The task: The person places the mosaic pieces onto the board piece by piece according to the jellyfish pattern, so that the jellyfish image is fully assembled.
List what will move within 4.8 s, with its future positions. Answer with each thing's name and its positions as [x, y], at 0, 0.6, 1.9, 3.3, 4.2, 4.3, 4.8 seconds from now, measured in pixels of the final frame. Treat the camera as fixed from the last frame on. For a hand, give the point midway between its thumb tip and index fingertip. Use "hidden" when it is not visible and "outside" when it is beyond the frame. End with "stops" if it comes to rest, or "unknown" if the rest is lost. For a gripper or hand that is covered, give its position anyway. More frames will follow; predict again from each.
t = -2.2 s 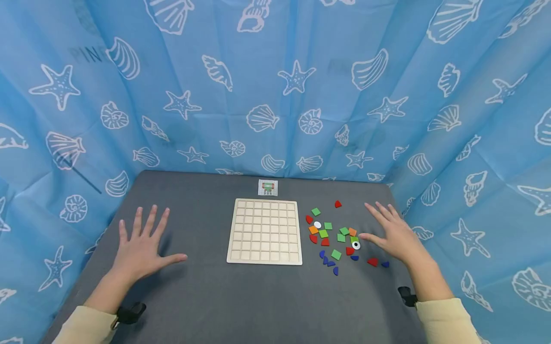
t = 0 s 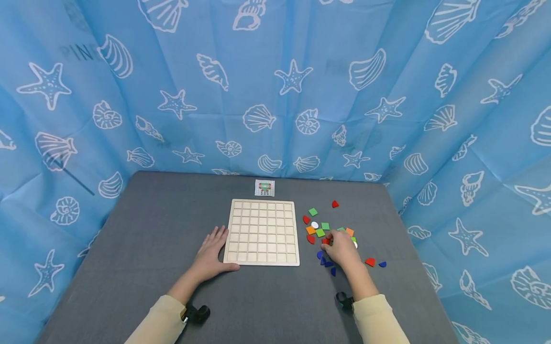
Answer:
red quarter-circle piece: [325, 241] [325, 240] [301, 212] [280, 212] stops
right hand: [329, 244] [329, 242] [304, 213] [282, 215] [285, 210] [287, 210] [298, 213]

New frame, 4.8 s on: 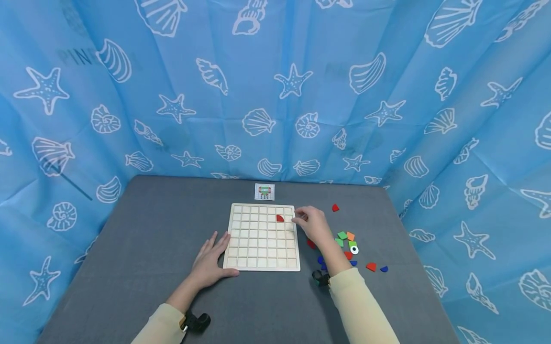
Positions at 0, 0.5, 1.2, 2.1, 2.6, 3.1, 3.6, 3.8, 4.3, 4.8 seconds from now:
green square piece: [326, 230] [326, 230] [326, 230] [326, 228] [318, 222] [305, 220] [289, 217] [283, 215] [273, 217] [271, 218]
right hand: [298, 216] [315, 220] [331, 231] [331, 230] [323, 223] [309, 220] [294, 217] [287, 214] [277, 217] [276, 216]

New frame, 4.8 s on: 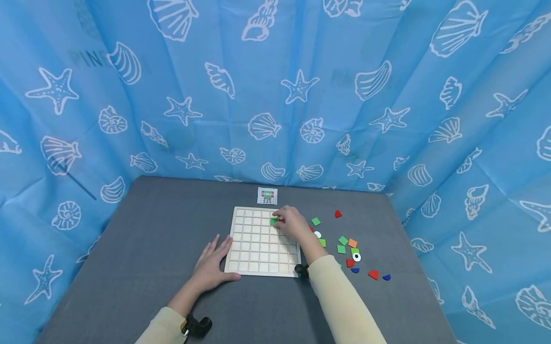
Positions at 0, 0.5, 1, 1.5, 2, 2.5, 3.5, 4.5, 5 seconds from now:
lime green square piece: [323, 243] [323, 243] [323, 243] [323, 243] [323, 243] [321, 243] [314, 229] [284, 219] [271, 219]
right hand: [279, 220] [291, 217] [303, 218] [320, 225] [327, 244] [327, 246] [320, 231] [288, 220] [276, 220]

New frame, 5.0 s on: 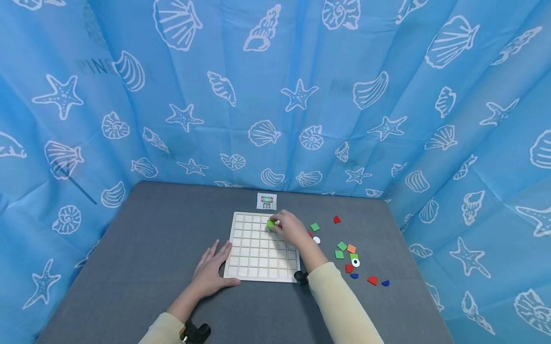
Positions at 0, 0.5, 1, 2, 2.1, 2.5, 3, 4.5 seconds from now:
right hand: [275, 225] [269, 227] [269, 228] [268, 228] [268, 228] [268, 227] [278, 221] [337, 216]

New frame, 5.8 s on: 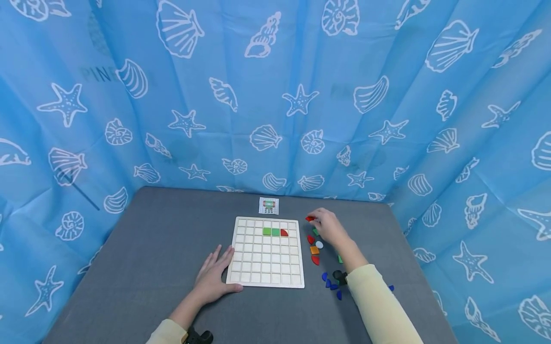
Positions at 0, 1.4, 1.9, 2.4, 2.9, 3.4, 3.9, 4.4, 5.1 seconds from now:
red quarter-circle piece: [310, 218] [270, 220] [296, 223] [328, 228] stops
green square piece: [316, 232] [316, 232] [316, 232] [316, 232] [317, 231] [313, 228] [297, 225] [275, 225] [260, 230]
right hand: [314, 220] [274, 222] [299, 225] [331, 230] [323, 233] [320, 231] [301, 226] [280, 225] [265, 231]

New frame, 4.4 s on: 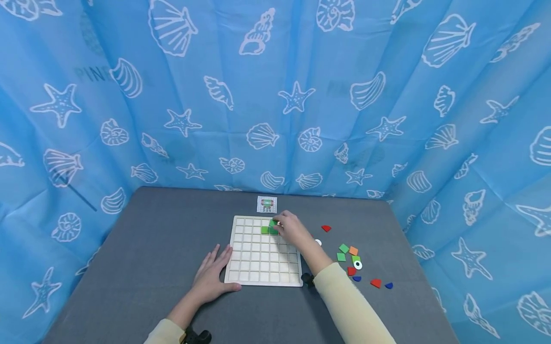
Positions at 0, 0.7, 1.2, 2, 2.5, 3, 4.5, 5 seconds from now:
red quarter-circle piece: [326, 228] [326, 228] [326, 228] [326, 228] [326, 228] hidden [314, 220] [293, 216]
green square piece: [273, 224] [258, 229] stops
right hand: [278, 224] [263, 229] [261, 231] [275, 222] [290, 221] [312, 221] [319, 222] [297, 218]

